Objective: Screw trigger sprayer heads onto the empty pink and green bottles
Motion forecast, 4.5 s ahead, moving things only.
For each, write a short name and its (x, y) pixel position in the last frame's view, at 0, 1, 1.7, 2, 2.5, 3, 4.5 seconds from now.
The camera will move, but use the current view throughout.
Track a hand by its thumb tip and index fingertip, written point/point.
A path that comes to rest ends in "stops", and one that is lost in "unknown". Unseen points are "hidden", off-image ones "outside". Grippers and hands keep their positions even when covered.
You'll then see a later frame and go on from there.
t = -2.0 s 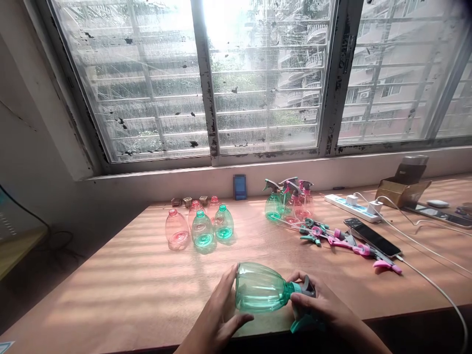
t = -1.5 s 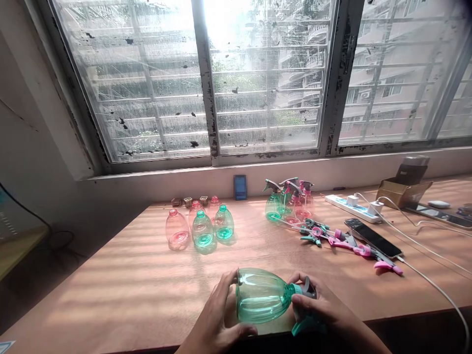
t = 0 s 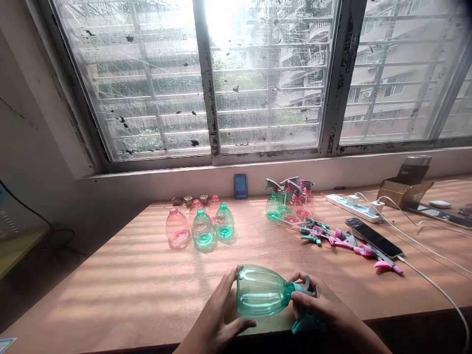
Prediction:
left hand: (249, 322)/(238, 265) (250, 321)/(239, 266) (252, 322)/(238, 264) (253, 325)/(240, 263) (249, 322)/(240, 266) (249, 321)/(240, 265) (250, 337)/(239, 267)

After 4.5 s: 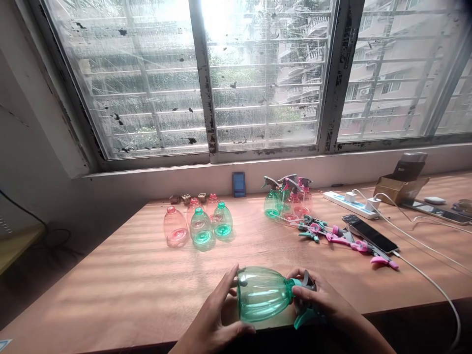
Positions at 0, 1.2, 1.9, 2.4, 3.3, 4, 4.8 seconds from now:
left hand: (248, 334)/(237, 264) (247, 316)/(239, 265) (248, 326)/(239, 264) (249, 322)/(239, 263) (247, 313)/(243, 266) (245, 307)/(240, 265) (249, 324)/(241, 268)

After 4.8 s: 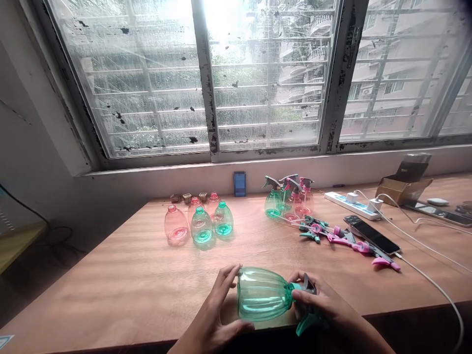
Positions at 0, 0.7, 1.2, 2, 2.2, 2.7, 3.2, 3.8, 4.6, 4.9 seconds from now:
green plastic bottle: (263, 294) (261, 298) (257, 290) (252, 294) (256, 297) (256, 286) (266, 212) (263, 208) stops
teal and grey trigger sprayer head: (305, 295) (304, 294) (300, 291) (297, 291) (300, 292) (298, 272) (287, 198) (268, 190) stops
left hand: (249, 324)/(242, 268) (250, 335)/(242, 271) (248, 325)/(236, 263) (248, 334)/(236, 267) (253, 342)/(244, 275) (254, 330)/(241, 266) (245, 314)/(247, 270) (247, 318)/(250, 277) (240, 293)/(235, 257) (211, 233)/(204, 211)
right hand: (292, 293)/(291, 292) (292, 296)/(285, 284) (294, 277)/(287, 279) (298, 272)/(289, 276) (297, 269)/(291, 276) (303, 264)/(292, 264) (291, 196)/(289, 195) (268, 190)/(268, 191) (284, 188)/(289, 179) (319, 237)/(316, 231)

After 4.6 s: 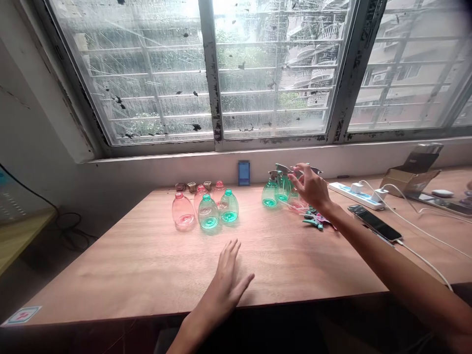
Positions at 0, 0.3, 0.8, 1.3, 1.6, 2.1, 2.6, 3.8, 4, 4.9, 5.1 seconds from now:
green plastic bottle: (209, 213) (209, 213) (213, 216) (216, 229) (235, 251) (239, 250) (227, 252) (249, 262) (255, 262) (264, 270) (265, 269)
teal and grey trigger sprayer head: (314, 219) (314, 219) (314, 219) (308, 237) (300, 241) (300, 252) (306, 254) (297, 258) (298, 253) (305, 267) (306, 266)
left hand: (247, 273)/(243, 241) (218, 219)/(211, 198) (216, 215)/(207, 204) (224, 232)/(210, 215) (244, 263)/(224, 235) (239, 255)/(226, 237) (217, 242)/(219, 242) (245, 260)/(237, 241) (260, 286)/(242, 242) (248, 272)/(250, 248) (260, 292)/(243, 244)
right hand: (290, 176)/(295, 168) (323, 224)/(320, 218) (311, 243)/(310, 226) (309, 250)/(305, 229) (304, 257)/(296, 239) (294, 261)/(300, 257) (297, 263)/(302, 251) (293, 283)/(287, 239) (300, 254)/(290, 233) (293, 266)/(286, 255) (294, 263)/(289, 254)

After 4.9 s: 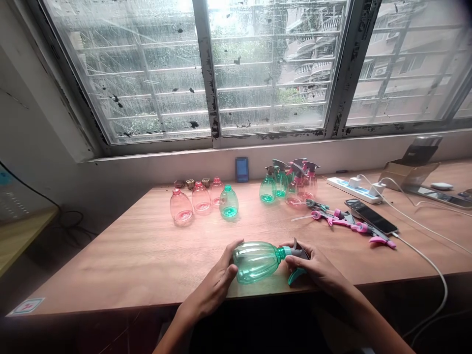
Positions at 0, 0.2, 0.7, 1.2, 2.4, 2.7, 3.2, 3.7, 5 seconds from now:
left hand: (240, 264)/(244, 241) (253, 283)/(238, 238) (250, 276)/(236, 234) (249, 274)/(235, 233) (249, 278)/(242, 238) (248, 278)/(237, 235) (247, 280)/(239, 238) (250, 283)/(242, 237) (249, 286)/(240, 237)

